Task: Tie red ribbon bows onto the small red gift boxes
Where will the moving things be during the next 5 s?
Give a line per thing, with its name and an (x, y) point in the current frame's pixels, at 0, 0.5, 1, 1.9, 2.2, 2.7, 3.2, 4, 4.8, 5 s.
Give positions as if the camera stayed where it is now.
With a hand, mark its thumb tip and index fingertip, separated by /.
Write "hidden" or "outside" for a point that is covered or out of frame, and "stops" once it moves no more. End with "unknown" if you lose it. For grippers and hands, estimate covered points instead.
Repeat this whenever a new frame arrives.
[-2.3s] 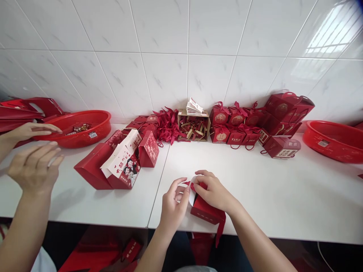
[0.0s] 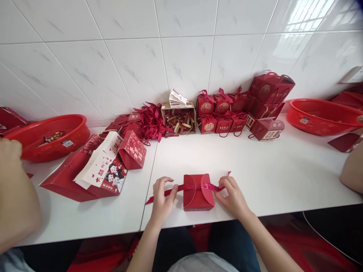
red satin ribbon: (201, 187) (199, 186) (199, 184) (197, 183) (197, 183) (196, 172) (194, 169) (197, 188) stops
left hand: (175, 185)/(173, 185) (178, 195)/(179, 185) (143, 178)/(148, 173) (187, 152)/(188, 146) (191, 153)/(194, 154) (197, 168)/(190, 157) (184, 158)/(188, 149) (163, 192)/(161, 187) (188, 187)/(178, 197) (178, 185)/(179, 193)
right hand: (217, 190)/(221, 191) (220, 190)/(213, 195) (240, 178)/(237, 175) (226, 148)/(223, 148) (220, 146)/(218, 149) (208, 168)/(199, 170) (211, 168)/(195, 170) (247, 179)/(246, 176) (213, 182)/(225, 186) (219, 188)/(221, 197)

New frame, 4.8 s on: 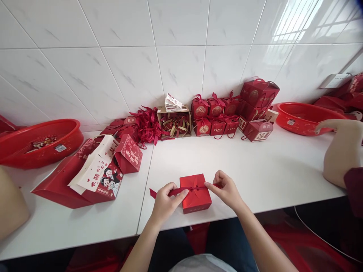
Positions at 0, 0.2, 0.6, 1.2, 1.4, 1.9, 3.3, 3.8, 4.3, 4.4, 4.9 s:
small square red gift box: (195, 193) (196, 193) (196, 198) (198, 198) (198, 200) (196, 204) (196, 202) (195, 203) (193, 202) (194, 201) (194, 205)
red satin ribbon: (194, 188) (194, 188) (195, 192) (195, 189) (195, 190) (197, 194) (196, 198) (195, 198) (193, 197) (193, 198) (192, 200)
left hand: (184, 188)/(174, 199) (175, 186)/(176, 194) (188, 200)/(193, 200) (187, 198)/(198, 192) (188, 199)/(198, 195) (190, 203)/(200, 202) (191, 199)/(191, 200) (191, 197)/(186, 203) (187, 193)/(183, 206) (187, 193)/(183, 206) (187, 193)/(176, 206)
right hand: (208, 182)/(219, 186) (214, 188)/(216, 197) (208, 184)/(203, 187) (198, 196)/(198, 200) (201, 198)/(203, 199) (203, 204)/(206, 201) (207, 199)/(205, 200) (208, 188)/(202, 188) (208, 190)/(204, 191) (207, 189)/(204, 193) (206, 190)/(214, 200)

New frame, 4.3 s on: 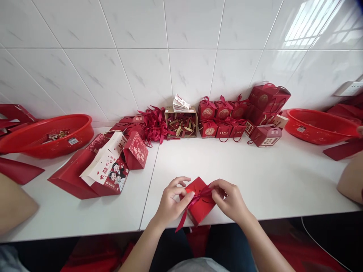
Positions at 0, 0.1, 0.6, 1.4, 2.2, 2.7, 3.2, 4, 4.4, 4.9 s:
small square red gift box: (198, 201) (199, 201) (199, 204) (201, 200) (220, 113) (211, 115) stops
red satin ribbon: (198, 196) (198, 197) (198, 199) (202, 194) (220, 101) (211, 106) stops
red floral gift box with lettering: (136, 151) (136, 151) (136, 151) (136, 151) (136, 151) (136, 151) (136, 151) (155, 160) (177, 183) (182, 181)
right hand: (213, 191)/(209, 192) (212, 190)/(209, 193) (211, 191)/(219, 201) (213, 214)/(219, 186) (209, 118)/(229, 110) (201, 119)/(221, 116) (149, 151)/(160, 132) (163, 154)/(158, 153) (189, 164)/(182, 163) (191, 172)/(186, 175)

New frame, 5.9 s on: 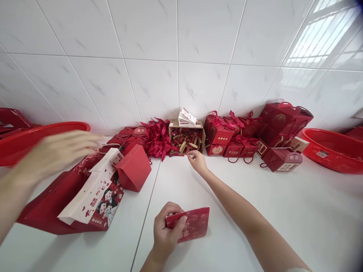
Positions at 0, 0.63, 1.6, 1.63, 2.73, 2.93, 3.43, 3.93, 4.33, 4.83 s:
red floral gift box with lettering: (189, 224) (191, 220) (190, 222) (190, 222) (190, 222) (190, 222) (188, 218) (206, 221) (210, 227) (208, 229)
dark red handle strap: hidden (179, 144) (225, 216) (227, 226) outside outside outside outside (222, 242) (214, 233)
left hand: (183, 215)/(182, 219) (184, 220)/(183, 217) (187, 230)/(161, 204) (187, 240)/(161, 211) outside outside (203, 249)/(187, 216) (197, 227)/(185, 203) (203, 226)/(204, 217) (204, 222)/(204, 220)
right hand: (189, 156)/(187, 155) (178, 143)/(180, 141) (242, 223)/(236, 237) (245, 236)/(238, 251) outside outside outside outside (226, 245)/(227, 243) (215, 232)/(214, 231)

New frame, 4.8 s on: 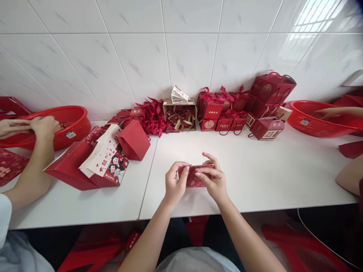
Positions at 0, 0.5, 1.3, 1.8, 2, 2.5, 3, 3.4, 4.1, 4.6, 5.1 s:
red floral gift box with lettering: (194, 176) (196, 176) (203, 181) (207, 182) (205, 182) (203, 184) (202, 184) (202, 185) (201, 186) (202, 194) (203, 192)
dark red handle strap: (196, 173) (194, 171) (180, 190) (191, 196) (194, 196) (192, 194) (191, 192) (192, 193) (192, 196) (192, 199) (195, 196)
left hand: (188, 167)/(189, 168) (193, 178)/(189, 171) (167, 191)/(167, 190) (188, 186)/(196, 177) (192, 190)/(201, 182) (193, 187)/(199, 185) (191, 186)/(195, 182) (194, 187)/(198, 186) (193, 197)/(197, 191) (196, 198)/(199, 199) (198, 197)/(201, 198)
right hand: (197, 173)/(196, 171) (196, 172)/(203, 162) (203, 188)/(211, 188) (203, 194)/(211, 192) (203, 194)/(211, 192) (201, 195)/(209, 192) (199, 196)/(207, 193) (199, 196)/(207, 193) (200, 197)/(209, 193) (200, 200)/(213, 202) (203, 197)/(214, 200)

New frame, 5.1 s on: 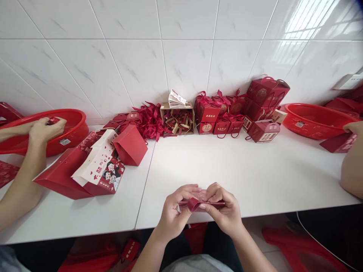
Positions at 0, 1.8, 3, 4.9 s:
red floral gift box with lettering: (202, 199) (248, 132) stops
plain red gable box: (130, 145) (130, 145) (180, 173) (182, 176)
left hand: (197, 204)/(200, 206) (137, 165)/(122, 155) (173, 164)/(169, 157) (170, 165)/(173, 163)
right hand: (201, 205)/(212, 208) (252, 143)/(268, 142) (187, 159)/(187, 157) unknown

